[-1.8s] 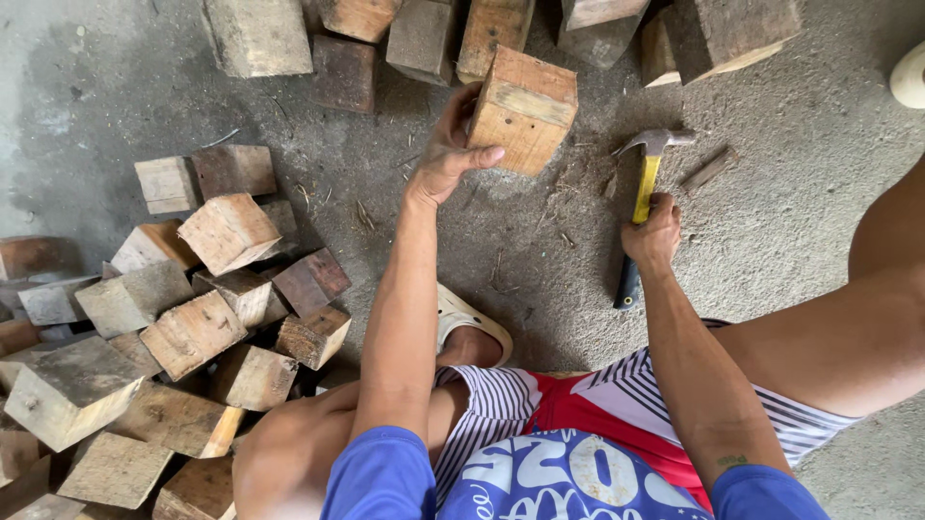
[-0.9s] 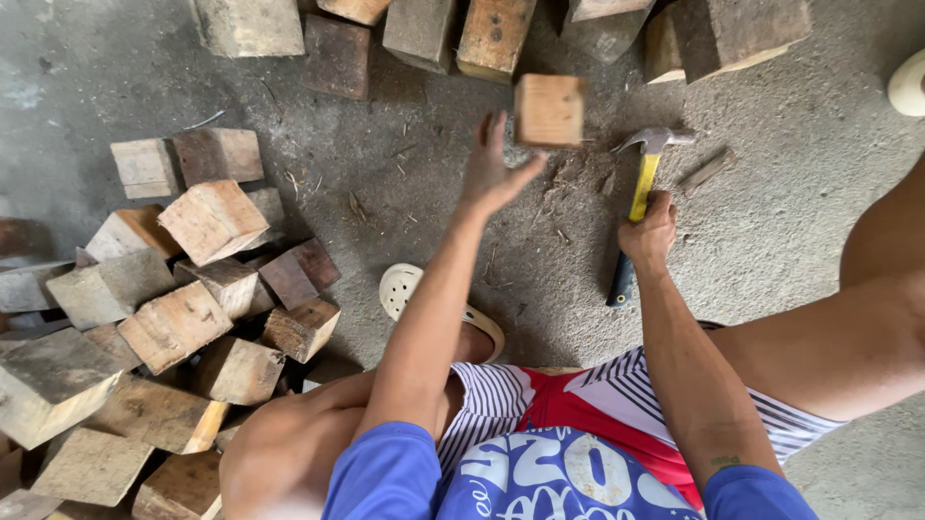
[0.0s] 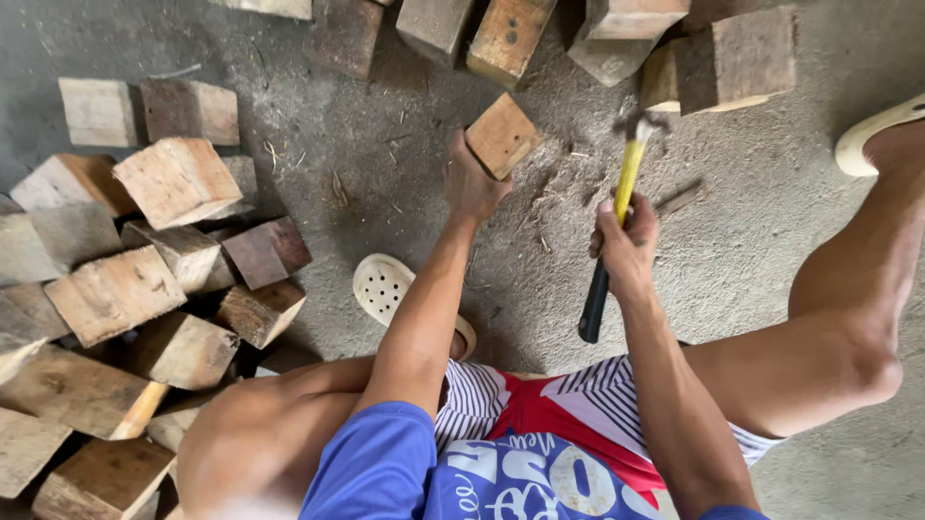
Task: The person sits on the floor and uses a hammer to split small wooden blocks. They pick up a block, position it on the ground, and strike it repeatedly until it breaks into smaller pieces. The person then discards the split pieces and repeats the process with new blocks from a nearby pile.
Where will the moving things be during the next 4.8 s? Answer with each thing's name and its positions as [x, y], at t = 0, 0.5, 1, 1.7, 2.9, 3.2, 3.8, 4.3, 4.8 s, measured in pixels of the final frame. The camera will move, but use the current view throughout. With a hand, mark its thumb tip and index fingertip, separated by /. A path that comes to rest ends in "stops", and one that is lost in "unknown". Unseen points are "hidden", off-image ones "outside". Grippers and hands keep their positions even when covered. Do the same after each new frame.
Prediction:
yellow-handled claw hammer: [617, 220] [574, 207] [564, 224] [561, 221] [611, 234] [615, 235] [635, 237] [633, 226] [634, 223]
light orange wooden block: [503, 136] [512, 130] [505, 131] [508, 150] [263, 253] [246, 276] [238, 271] stops
left hand: [515, 178]/[459, 122] [518, 183]/[467, 125] [519, 181]/[465, 130] [520, 195]/[473, 134] [270, 269]/[252, 208] [263, 317]/[240, 240] [371, 155]/[371, 112] outside outside
right hand: [610, 205]/[620, 194] [571, 208]/[576, 208] [565, 219]/[568, 226] [562, 217]/[569, 216] [604, 229]/[615, 226] [604, 228]/[616, 223] [615, 230]/[626, 234] [615, 228]/[627, 231] [615, 228]/[626, 226]

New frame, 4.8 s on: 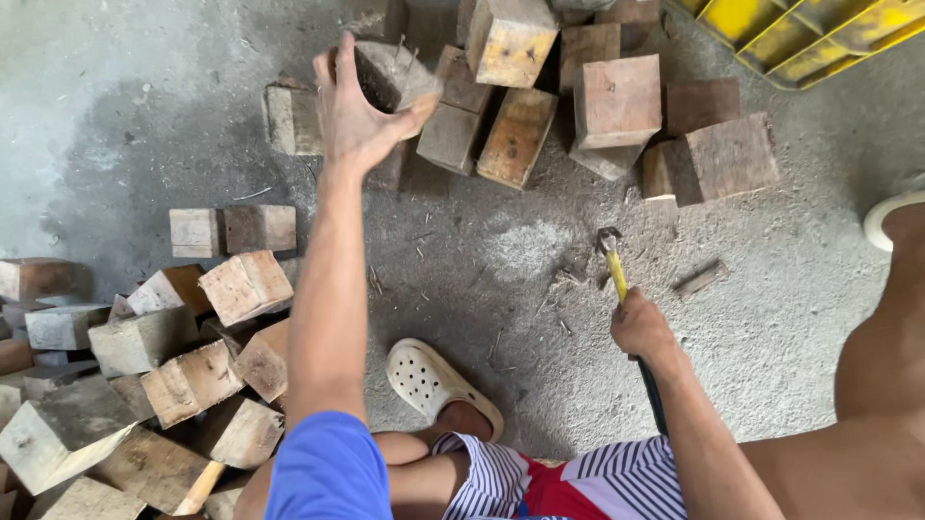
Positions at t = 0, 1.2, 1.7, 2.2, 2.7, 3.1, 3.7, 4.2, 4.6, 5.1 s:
yellow-handled claw hammer: [627, 306] [626, 307] [626, 310] [646, 314] [636, 305] stops
weathered gray-brown wooden block with nails: [393, 84] [497, 157] [463, 179] [464, 179] [486, 172] [484, 159] [486, 161] [491, 159] stops
reddish-brown wooden block: [617, 101] [617, 101] [617, 101] [617, 101] [617, 101] [570, 211] [556, 215] [606, 137] stops
dark gray wooden block: [607, 156] [607, 156] [607, 156] [607, 156] [607, 156] [607, 156] [607, 156] [608, 142] [510, 298] [552, 243]
left hand: [424, 122]/[348, 44] [459, 156]/[479, 169] [457, 193]/[450, 181] [494, 206]/[424, 180] [511, 206]/[442, 166] [510, 196]/[441, 159] [513, 194]/[440, 160] [515, 193]/[448, 155] stops
right hand: [620, 310]/[632, 308] [615, 302]/[625, 304] [615, 306]/[621, 309] [639, 310]/[657, 291] [602, 151]/[692, 92] [559, 254]/[603, 191] [553, 252]/[588, 214] [617, 184]/[643, 109] [526, 329]/[526, 264] [550, 277]/[575, 215]

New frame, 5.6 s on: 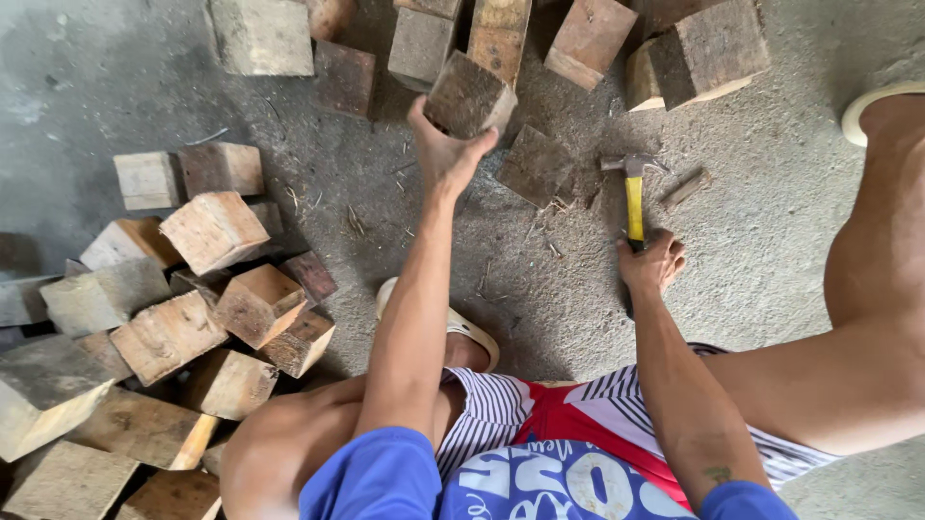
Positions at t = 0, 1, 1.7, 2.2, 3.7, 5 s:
yellow-handled claw hammer: [636, 231] [629, 234] [646, 236] [586, 224] [735, 344] [699, 266]
weathered gray-brown wooden block with nails: [470, 97] [480, 130] [523, 135] [530, 133] [531, 131] [542, 130]
left hand: [496, 131]/[423, 96] [488, 174]/[439, 106] [514, 181]/[495, 80] [530, 188]/[496, 84] [525, 182]/[497, 86] [526, 184]/[507, 86]
right hand: [621, 246]/[659, 230] [618, 247]/[638, 232] [635, 226]/[641, 216] [602, 225]/[605, 207] [644, 262]/[658, 257] [637, 239]/[645, 226]

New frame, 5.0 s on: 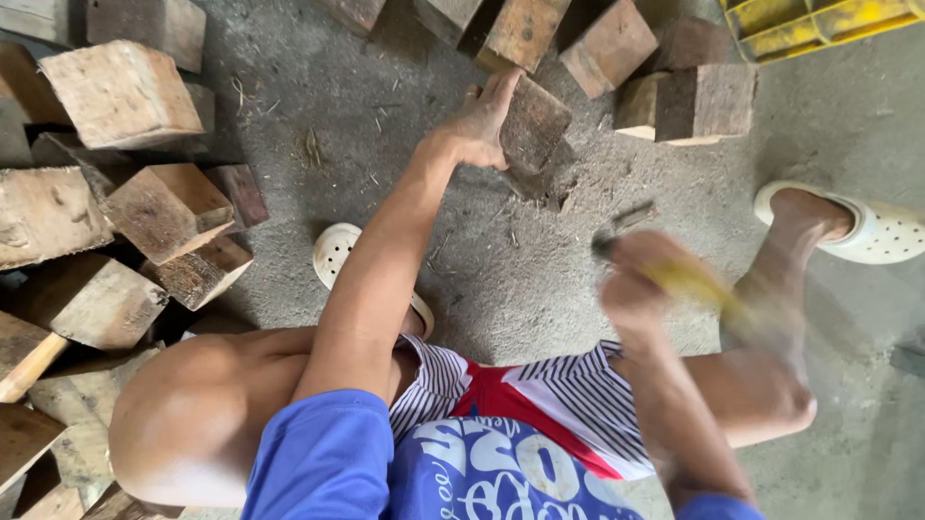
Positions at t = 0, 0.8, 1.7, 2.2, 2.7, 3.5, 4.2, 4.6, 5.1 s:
yellow-handled claw hammer: [679, 282] [549, 233] [578, 249] [580, 241] [584, 244] [554, 303] [577, 266] [552, 219] [562, 237]
weathered gray-brown wooden block with nails: [532, 124] [521, 128] [519, 96] [509, 140] [500, 144] [476, 104] [496, 174] [503, 175] [506, 166]
left hand: [501, 171]/[512, 68] [499, 175]/[515, 73] [497, 138]/[490, 49] [468, 106]/[513, 160] [459, 118]/[458, 113] [490, 155]/[429, 78] [491, 211]/[461, 142] [493, 206]/[472, 139] [505, 203]/[470, 135]
right hand: [611, 248]/[621, 239] [545, 235]/[557, 232] [564, 255]/[579, 253] [561, 244]/[569, 245] [564, 245]/[572, 246] [543, 286]/[544, 286] [567, 268]/[569, 274] [546, 221]/[556, 222] [557, 232]/[560, 239]

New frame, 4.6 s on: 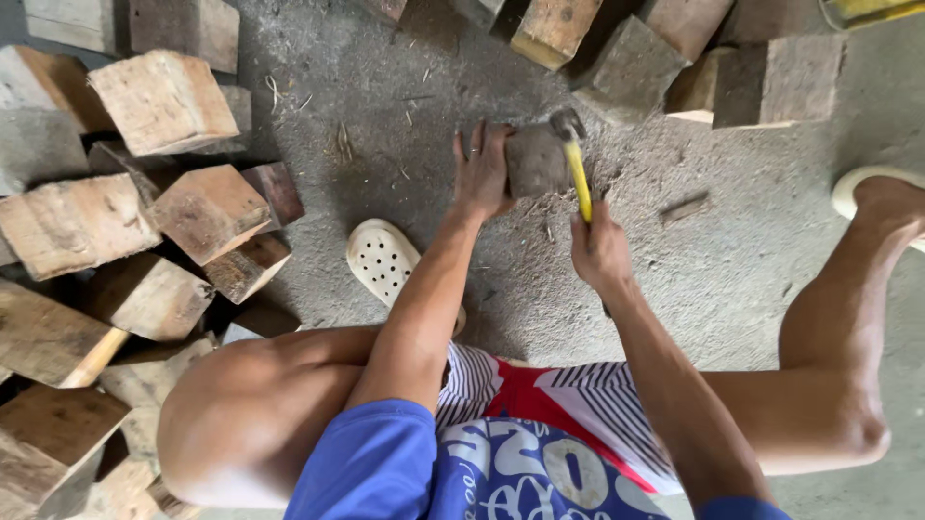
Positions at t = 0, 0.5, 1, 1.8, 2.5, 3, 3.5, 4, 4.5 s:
yellow-handled claw hammer: [587, 211] [596, 231] [604, 250] [600, 244] [607, 243] [603, 237] [665, 185] [681, 229] [638, 232]
weathered gray-brown wooden block with nails: [536, 160] [540, 151] [546, 147] [549, 142] [549, 142] [548, 143] [553, 145] [549, 146] [551, 154]
left hand: [524, 193]/[506, 122] [536, 190]/[504, 116] [535, 189]/[506, 115] [536, 184]/[508, 110] [537, 184]/[510, 109] [535, 185]/[511, 111] [529, 189]/[518, 110] [536, 187]/[513, 111] [555, 212]/[503, 162]
right hand: [580, 213]/[591, 214] [591, 225]/[594, 233] [595, 250]/[600, 259] [588, 241]/[596, 246] [594, 237]/[602, 245] [592, 232]/[601, 236] [637, 202]/[634, 202] [639, 234]/[638, 235] [613, 237]/[615, 243]

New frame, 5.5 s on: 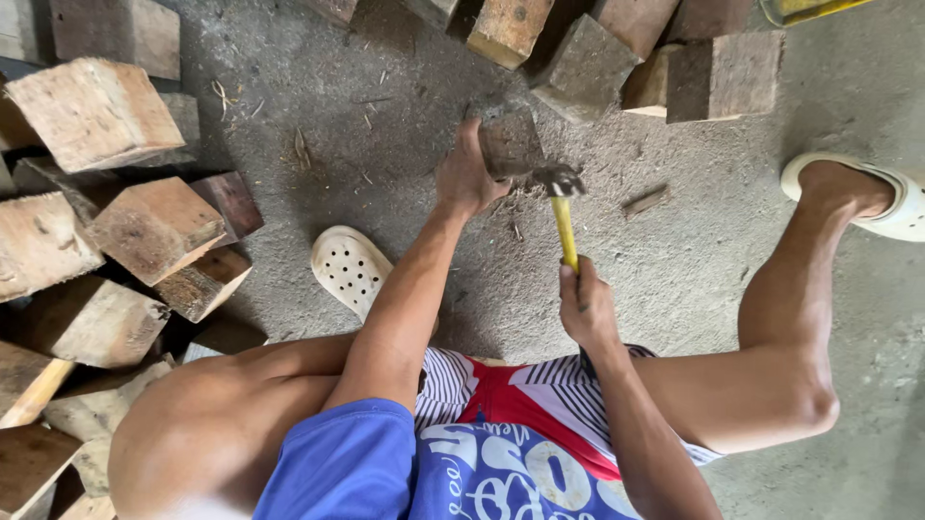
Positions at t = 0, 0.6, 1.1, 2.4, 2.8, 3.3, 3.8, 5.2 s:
yellow-handled claw hammer: [571, 260] [559, 219] [566, 227] [586, 229] [591, 221] [601, 211] [633, 220] [608, 203]
weathered gray-brown wooden block with nails: [510, 144] [512, 151] [512, 142] [508, 137] [510, 139] [480, 108] outside outside
left hand: [512, 178]/[475, 119] [508, 182]/[481, 121] [507, 182]/[481, 117] [508, 179]/[469, 111] [511, 176]/[470, 109] [495, 149]/[436, 98] [561, 17]/outside [583, 30]/outside
right hand: [566, 264]/[565, 267] [551, 228]/[557, 236] [559, 236]/[564, 246] [563, 225]/[563, 228] [566, 217]/[566, 221] [589, 217]/[578, 224] [625, 216]/[610, 224] [598, 216]/[588, 227]

